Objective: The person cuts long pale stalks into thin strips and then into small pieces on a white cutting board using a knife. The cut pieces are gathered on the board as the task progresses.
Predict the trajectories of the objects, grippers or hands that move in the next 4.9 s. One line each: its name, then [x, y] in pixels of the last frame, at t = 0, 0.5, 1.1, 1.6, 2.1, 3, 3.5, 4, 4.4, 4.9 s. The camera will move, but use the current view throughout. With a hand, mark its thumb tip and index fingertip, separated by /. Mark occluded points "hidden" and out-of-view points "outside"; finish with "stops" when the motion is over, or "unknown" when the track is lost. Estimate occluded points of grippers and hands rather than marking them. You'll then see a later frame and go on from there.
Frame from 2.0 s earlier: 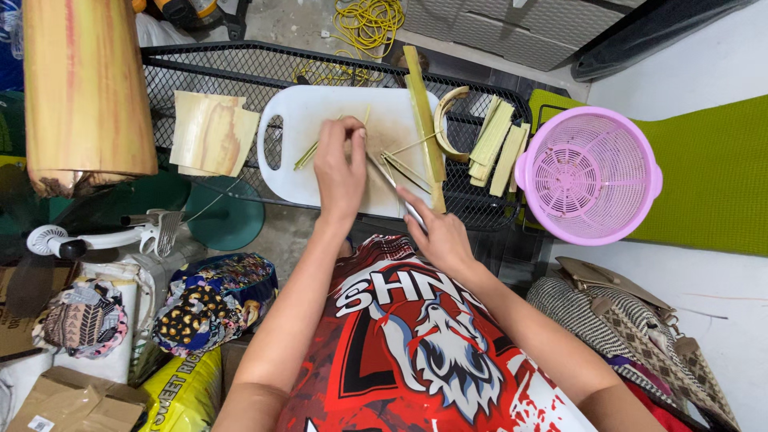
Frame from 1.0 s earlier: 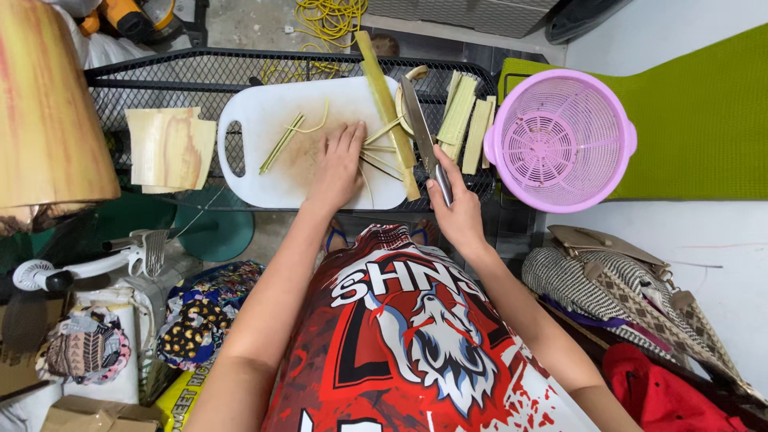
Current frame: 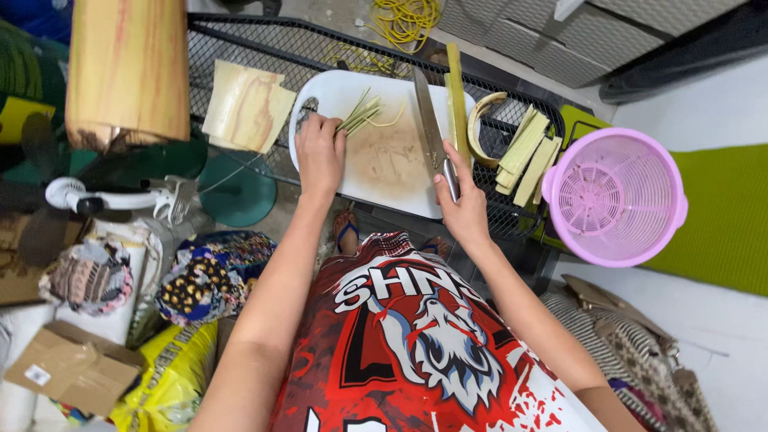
kitchen knife: [436, 134] [485, 147] [608, 173] [613, 148] [543, 137] [474, 132] [467, 139] [474, 154] [466, 138] [461, 158]
narrow pale stalk piece: hidden hidden hidden [542, 138] [481, 126] [457, 144] stops
left hand: [344, 132]/[340, 121] [431, 120]/[434, 98] [547, 143]/[555, 107] [542, 153]/[541, 140] [474, 142]/[468, 130] [459, 148]/[459, 140] [457, 150]/[458, 140] [452, 146]/[452, 138] stops
right hand: [437, 178]/[449, 141] [464, 186]/[492, 161] [581, 207]/[613, 183] [590, 190]/[619, 160] [534, 184]/[557, 145] [479, 183]/[489, 145] [475, 187]/[481, 149] [479, 199]/[488, 163] [472, 188]/[480, 150] [469, 204]/[472, 169]

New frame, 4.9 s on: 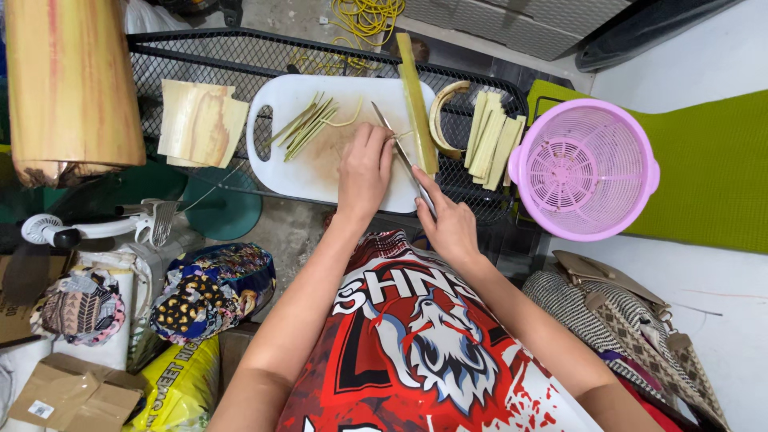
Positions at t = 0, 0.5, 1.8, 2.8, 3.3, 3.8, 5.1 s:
kitchen knife: [403, 157] [400, 155] [399, 147] [404, 144] [398, 138] [404, 169] [393, 147]

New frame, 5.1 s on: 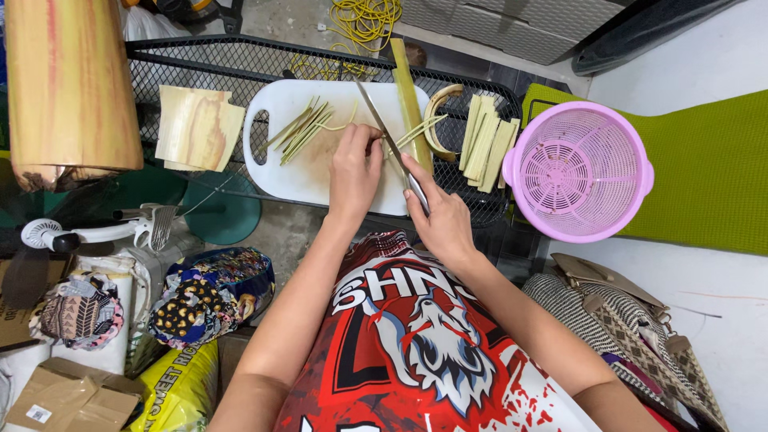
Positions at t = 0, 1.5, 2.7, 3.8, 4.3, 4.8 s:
kitchen knife: [392, 146] [396, 137] [404, 170] [401, 140] [390, 134] [403, 180]
right hand: [408, 194]/[407, 155] [411, 189]/[413, 149] [416, 207]/[414, 173] [416, 190]/[417, 152] [407, 183]/[404, 144] [418, 216]/[415, 183]

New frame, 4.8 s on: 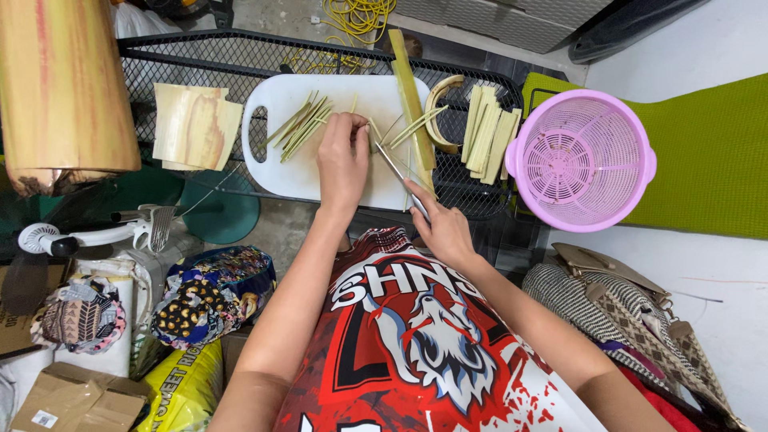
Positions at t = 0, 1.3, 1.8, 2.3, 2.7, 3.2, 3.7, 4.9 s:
kitchen knife: [397, 174] [390, 159] [408, 162] [475, 147] [490, 147] [466, 138] [413, 126] [456, 156]
bunch of thin stalk strips: [408, 130] [408, 130] [408, 130] [408, 130] [440, 143] [423, 141] [297, 125] [285, 158]
left hand: [364, 128]/[362, 123] [364, 132]/[361, 128] [373, 128]/[370, 120] [405, 170]/[399, 109] [415, 160]/[410, 141] [394, 152]/[389, 148] [314, 143]/[286, 118] [379, 171]/[390, 154]
right hand: [413, 210]/[409, 177] [405, 200]/[401, 164] [422, 204]/[422, 170] [473, 189]/[488, 154] [490, 190]/[504, 153] [471, 182]/[480, 142] [416, 176]/[427, 138] [445, 200]/[467, 167]

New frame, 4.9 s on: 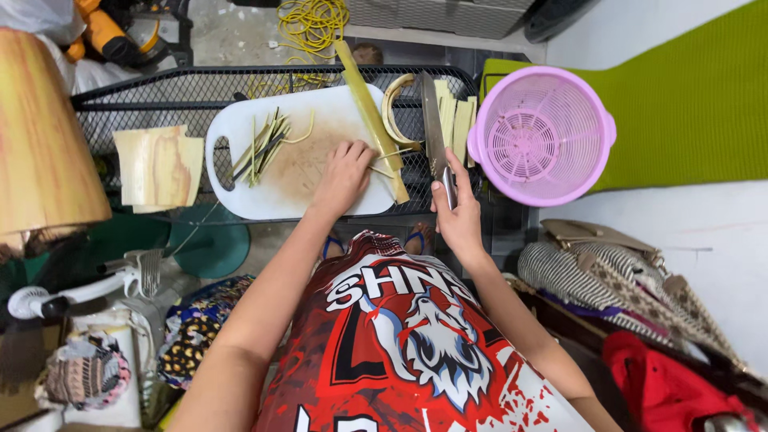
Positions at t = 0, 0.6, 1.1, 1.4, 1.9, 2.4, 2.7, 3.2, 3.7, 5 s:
kitchen knife: [437, 142] [417, 132] [381, 143] [382, 145] [346, 155] [345, 158] [359, 151] [453, 151] [433, 176] [391, 162]
flat pale stalk sheet: [191, 169] [191, 169] [191, 169] [191, 169] [238, 176] [233, 164] [203, 150] [405, 153] [393, 166] [387, 160]
left hand: [367, 172]/[375, 154] [345, 175]/[337, 171] [288, 168]/[272, 159] [251, 162]/[232, 154] [265, 190]/[233, 169] [240, 182]/[236, 179] [179, 158]/[175, 156] [388, 145]/[394, 131] [361, 195]/[369, 188] [392, 195]/[369, 144]
right hand: [435, 185]/[449, 149] [428, 173]/[430, 135] [399, 183]/[398, 144] [395, 186]/[398, 149] [360, 195]/[361, 157] [359, 198]/[359, 161] [368, 190]/[373, 154] [444, 194]/[463, 163] [437, 214]/[446, 181] [407, 200]/[402, 167]

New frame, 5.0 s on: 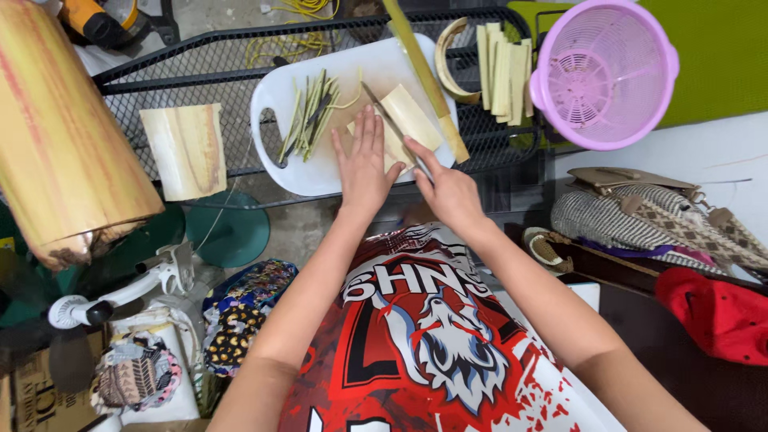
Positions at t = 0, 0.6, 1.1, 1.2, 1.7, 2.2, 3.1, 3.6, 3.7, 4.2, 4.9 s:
kitchen knife: [397, 132] [398, 147] [411, 144] [410, 146] [402, 150] [391, 131] [402, 159] [402, 159] [402, 159] [386, 137] [390, 144]
flat pale stalk sheet: [394, 130] [385, 137] [388, 151] [387, 150] [385, 145] [387, 144] [383, 153] stops
right hand: [416, 173]/[409, 137] [415, 186]/[411, 151] [424, 180]/[424, 144] [425, 182]/[422, 147] [420, 187]/[412, 153] [409, 171]/[406, 136] [423, 201]/[417, 165] [423, 203]/[416, 167] [424, 202]/[415, 167] [408, 181]/[403, 144] [410, 186]/[406, 152]

